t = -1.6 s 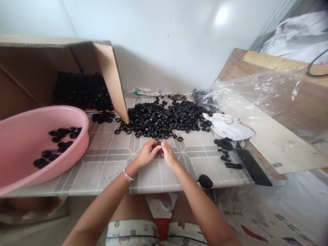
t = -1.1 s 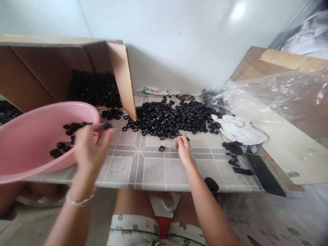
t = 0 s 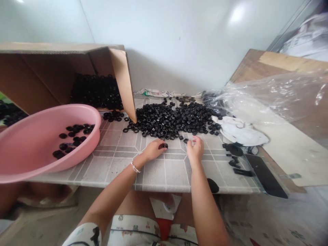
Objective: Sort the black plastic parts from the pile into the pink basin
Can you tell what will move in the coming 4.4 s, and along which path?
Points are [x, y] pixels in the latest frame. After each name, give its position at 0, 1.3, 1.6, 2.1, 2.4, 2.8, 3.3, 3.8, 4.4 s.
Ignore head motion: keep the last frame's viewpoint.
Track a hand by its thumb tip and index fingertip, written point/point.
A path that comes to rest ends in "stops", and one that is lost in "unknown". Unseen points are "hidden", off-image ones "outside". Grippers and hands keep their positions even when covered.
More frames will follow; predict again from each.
left hand: [165, 149]/[165, 149] [166, 147]/[168, 142] [166, 146]/[166, 141] [166, 144]/[167, 140] [166, 143]/[166, 140] [169, 148]/[168, 145] [169, 146]/[169, 140] [168, 148]/[171, 142] [169, 146]/[169, 149]
right hand: [192, 141]/[192, 137] [167, 146]/[166, 143] [167, 144]/[167, 141] [175, 140]/[170, 139] [171, 142]/[169, 138] [168, 145]/[169, 144] [177, 139]/[171, 143] [170, 143]/[169, 148] [171, 145]/[171, 149]

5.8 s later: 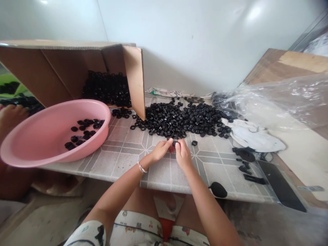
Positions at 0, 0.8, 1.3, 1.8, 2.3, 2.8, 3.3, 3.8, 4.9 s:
black plastic ring: [174, 143] [154, 138] hidden hidden hidden hidden hidden hidden hidden
black plastic ring: hidden hidden hidden hidden [165, 141] [166, 137] [169, 139] [171, 135] [173, 139]
left hand: [173, 139]/[174, 150] [153, 141]/[151, 137] [135, 129]/[136, 121] [156, 134]/[158, 132] [168, 142]/[169, 142] [167, 142]/[167, 135] [171, 144]/[170, 138] [170, 139]/[168, 134] [173, 143]/[172, 139]
right hand: [177, 143]/[175, 145] [183, 142]/[177, 139] [178, 144]/[173, 142] [181, 140]/[178, 138] [167, 150]/[158, 140] [189, 131]/[185, 126] [191, 128]/[189, 128] [170, 136]/[170, 133] [177, 134]/[175, 142]

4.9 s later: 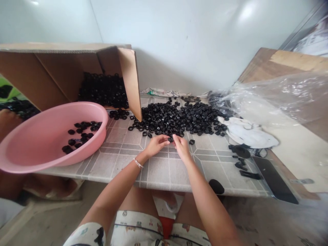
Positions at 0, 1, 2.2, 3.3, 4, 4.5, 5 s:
black plastic ring: [171, 139] [169, 140] [169, 139] [169, 138] [77, 133] hidden hidden
left hand: [171, 143]/[170, 139] [171, 143]/[168, 143] [170, 142]/[168, 143] [169, 141]/[168, 141] [87, 128]/[80, 119] [172, 144]/[176, 135] [173, 139]/[173, 135]
right hand: [174, 135]/[173, 142] [170, 138]/[171, 145] [169, 141]/[170, 143] [170, 140]/[170, 143] [180, 136]/[179, 132] [180, 136]/[178, 136] [173, 137]/[172, 140]

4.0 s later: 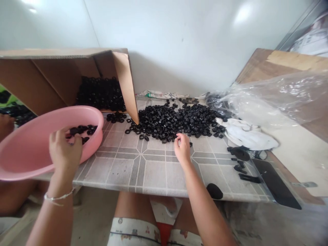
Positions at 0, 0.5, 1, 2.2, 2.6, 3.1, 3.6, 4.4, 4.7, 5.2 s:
black plastic ring: hidden [174, 139] [169, 138] [169, 138] [168, 139] [168, 141] [168, 139] [167, 137] [167, 137] [168, 143]
left hand: [80, 133]/[74, 124] [169, 147]/[172, 138] [170, 142]/[169, 138] [167, 140]/[167, 137] [168, 141]/[169, 138] [170, 142]/[171, 140] [166, 138]/[167, 137] [164, 136]/[163, 134] [165, 137]/[163, 134] [168, 140]/[169, 142]
right hand: [177, 139]/[176, 135] [177, 138]/[176, 138] [169, 139]/[169, 143] [171, 141]/[170, 137] [170, 142]/[169, 139] [170, 142]/[171, 144] [176, 137]/[171, 138] [181, 135]/[170, 138] [183, 134]/[174, 138] [170, 144]/[169, 144]

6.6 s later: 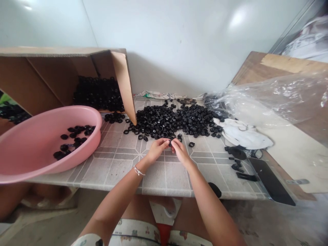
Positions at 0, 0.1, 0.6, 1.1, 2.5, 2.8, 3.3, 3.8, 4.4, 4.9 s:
black plastic ring: [170, 143] [170, 143] [169, 142] [75, 141] hidden hidden hidden hidden hidden hidden
black plastic ring: hidden hidden hidden hidden [180, 136] [177, 137] [167, 142] [165, 143] stops
left hand: [171, 142]/[172, 142] [171, 142]/[172, 142] [170, 144]/[170, 140] [84, 140]/[80, 132] [164, 145]/[162, 140] [166, 145]/[165, 140] [167, 148]/[165, 142] [166, 148]/[165, 142] stops
right hand: [172, 141]/[171, 147] [172, 141]/[172, 147] [172, 140]/[169, 147] [168, 141]/[163, 146] [180, 137]/[181, 134] [180, 137]/[177, 134] [169, 145]/[170, 140] [167, 145]/[168, 144] [170, 142]/[168, 143] [166, 145]/[167, 149]

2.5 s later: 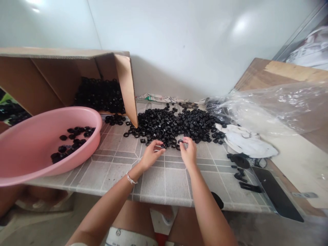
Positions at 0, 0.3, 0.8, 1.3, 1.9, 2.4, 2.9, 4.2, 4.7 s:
black plastic ring: [181, 141] [178, 143] [168, 147] [166, 148] [168, 149] [166, 150] [163, 146] [164, 145] [160, 145]
right hand: [181, 143]/[182, 139] [182, 143]/[179, 139] [170, 150]/[171, 145] [167, 151]/[168, 149] [171, 148]/[169, 148] [167, 151]/[167, 154] [174, 146]/[169, 148] [171, 149]/[166, 146] [170, 148]/[165, 150]

